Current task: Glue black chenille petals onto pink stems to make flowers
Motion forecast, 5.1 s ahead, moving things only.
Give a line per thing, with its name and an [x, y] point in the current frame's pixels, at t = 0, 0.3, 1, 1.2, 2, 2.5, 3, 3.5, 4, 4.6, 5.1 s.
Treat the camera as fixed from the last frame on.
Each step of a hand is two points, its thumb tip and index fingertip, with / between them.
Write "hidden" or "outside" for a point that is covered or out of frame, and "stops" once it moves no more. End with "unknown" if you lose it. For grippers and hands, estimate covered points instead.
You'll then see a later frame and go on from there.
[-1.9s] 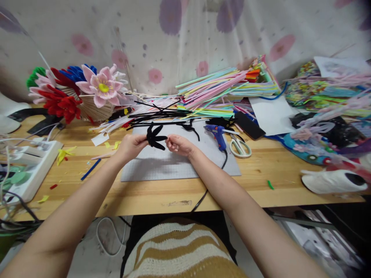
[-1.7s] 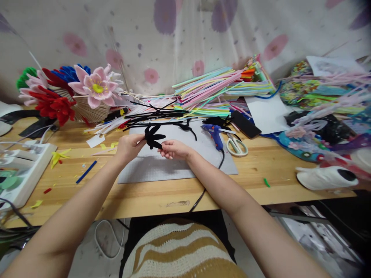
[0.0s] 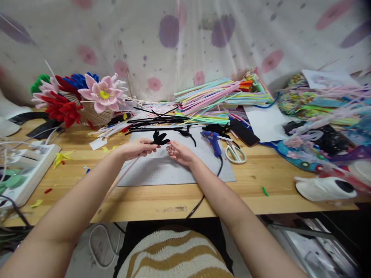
left hand: [158, 147]/[160, 149] [159, 143]/[163, 146] [161, 144]/[165, 146] [161, 136]/[164, 137] [160, 139]/[167, 142] [157, 141]/[163, 142] [160, 138]/[169, 141] [161, 139]/[168, 139] [162, 140]/[165, 142] [160, 139]/[166, 140] [159, 139]/[162, 141]
right hand: [170, 142]/[168, 144] [175, 142]/[171, 141] [176, 140]/[172, 141] [171, 143]/[169, 145] [160, 146]/[163, 150] [160, 148]/[161, 149] [162, 145]/[164, 149] [164, 146]/[164, 150] [161, 147]/[162, 153] stops

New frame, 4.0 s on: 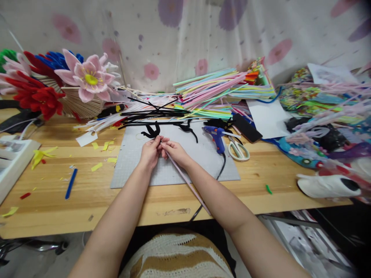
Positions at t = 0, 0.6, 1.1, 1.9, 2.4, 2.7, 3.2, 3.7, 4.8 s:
black chenille flower on pink stem: [154, 134] [155, 132] [153, 131] [155, 131] [151, 132] [144, 130] [141, 129] [144, 130] [147, 131]
blue hot glue gun: [216, 137] [216, 137] [216, 137] [216, 137] [216, 137] [216, 137] [216, 137] [215, 134] [270, 152]
left hand: [161, 135]/[164, 138] [159, 134]/[165, 136] [157, 134]/[160, 136] [158, 134]/[160, 138] [153, 134]/[156, 137] [145, 134]/[147, 135] [142, 132]/[145, 133] [146, 133]/[149, 135] [150, 135]/[155, 137]
right hand: [160, 144]/[161, 150] [159, 144]/[161, 150] [160, 144]/[159, 150] [158, 147]/[158, 152] [158, 149]/[158, 156] [166, 142]/[167, 147] [250, 114]/[251, 110] [211, 141]/[212, 139] [260, 155]/[259, 153]

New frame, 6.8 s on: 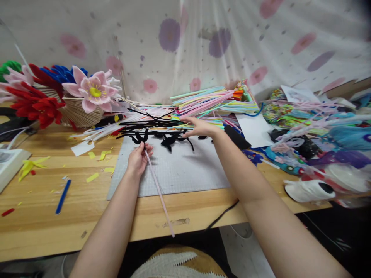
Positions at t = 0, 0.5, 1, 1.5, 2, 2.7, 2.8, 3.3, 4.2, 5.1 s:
black chenille flower on pink stem: [141, 140] [140, 138] [140, 137] [141, 137] [140, 138] [141, 138] [140, 137] [141, 138] [135, 139] [149, 143]
white-handled scissors: [230, 158] [230, 158] [230, 158] [230, 158] [230, 158] [230, 158] [230, 158] [230, 158] hidden [211, 141]
black smartphone: [238, 138] [228, 130] [235, 129] [225, 125] [229, 130] stops
black chenille petal: [202, 137] [202, 137] [202, 137] [202, 137] [202, 137] [193, 135] [190, 142] stops
left hand: [143, 143]/[147, 144] [142, 142]/[146, 143] [142, 142]/[146, 143] [143, 142]/[147, 142] [142, 142]/[146, 142] [144, 141]/[146, 143] [143, 141]/[146, 142] [144, 142]/[148, 143] [138, 142]/[140, 142] [150, 145]/[154, 147]
right hand: [187, 133]/[183, 121] [229, 142]/[232, 130] [227, 130]/[238, 121] [219, 126]/[228, 115] [214, 138]/[214, 133] [200, 134]/[197, 128] [206, 138]/[203, 129] [200, 133]/[198, 126] unknown

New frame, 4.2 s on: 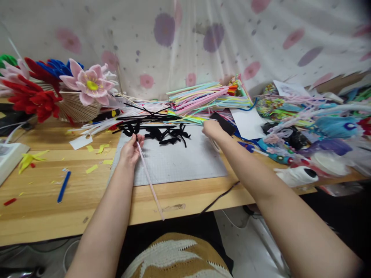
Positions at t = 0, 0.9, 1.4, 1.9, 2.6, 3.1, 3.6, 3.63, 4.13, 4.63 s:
black chenille flower on pink stem: [132, 131] [146, 134] [159, 139] [152, 139] [155, 143] [157, 141] [163, 142] stops
black chenille petal: hidden hidden hidden [181, 133] [176, 136] [172, 144] [164, 147] [163, 147] [155, 147] [157, 146]
left hand: [135, 135]/[137, 135] [147, 138]/[151, 140] [160, 145]/[163, 146] [151, 142]/[153, 142] [152, 146]/[157, 145] [156, 141]/[161, 145] [162, 145]/[159, 146] [163, 146]/[160, 147] [156, 147]/[154, 144] [160, 147]/[156, 143]

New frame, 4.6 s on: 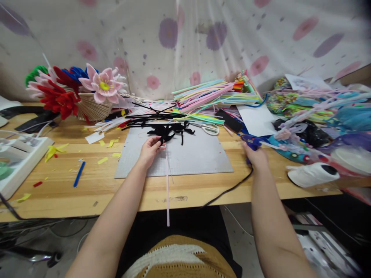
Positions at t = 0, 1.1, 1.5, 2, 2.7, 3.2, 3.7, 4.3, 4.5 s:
blue hot glue gun: [252, 142] [181, 141] [181, 141] stops
left hand: [163, 141]/[160, 138] [157, 140]/[155, 140] [158, 140]/[156, 140] [157, 140]/[156, 140] [157, 140]/[155, 140] [156, 139]/[154, 139] stops
right hand: [242, 142]/[243, 147] [177, 146]/[181, 149] [177, 146]/[179, 149] [176, 147]/[176, 147] [176, 147]/[175, 145] [175, 148]/[174, 144] stops

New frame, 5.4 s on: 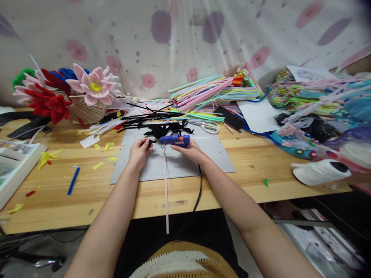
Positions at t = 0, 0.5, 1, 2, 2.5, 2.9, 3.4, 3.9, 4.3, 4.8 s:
black chenille flower on pink stem: [162, 133] [162, 133] [162, 133] [162, 133] [162, 133] [162, 133] [162, 133] [163, 124] [168, 103] [153, 123]
blue hot glue gun: [176, 141] [175, 141] [176, 141] [176, 141] [240, 134] [236, 138] stops
black chenille petal: [152, 142] [152, 141] [152, 142] [152, 142] [146, 141] [146, 140] [143, 140] [147, 138] [155, 140] [152, 147]
left hand: [151, 139]/[149, 139] [151, 139]/[150, 140] [151, 140]/[150, 140] [150, 140]/[149, 140] [146, 139]/[145, 139] [144, 139]/[142, 138] [143, 137]/[139, 138] [147, 139]/[146, 139] [153, 141]/[152, 139] [154, 142]/[155, 139]
right hand: [172, 147]/[171, 144] [171, 147]/[170, 144] [171, 147]/[171, 144] [173, 148]/[173, 145] [232, 134]/[235, 138] [226, 141]/[233, 141] [174, 142]/[178, 147] [163, 129]/[162, 131] [168, 116]/[171, 121] [162, 128]/[165, 129]

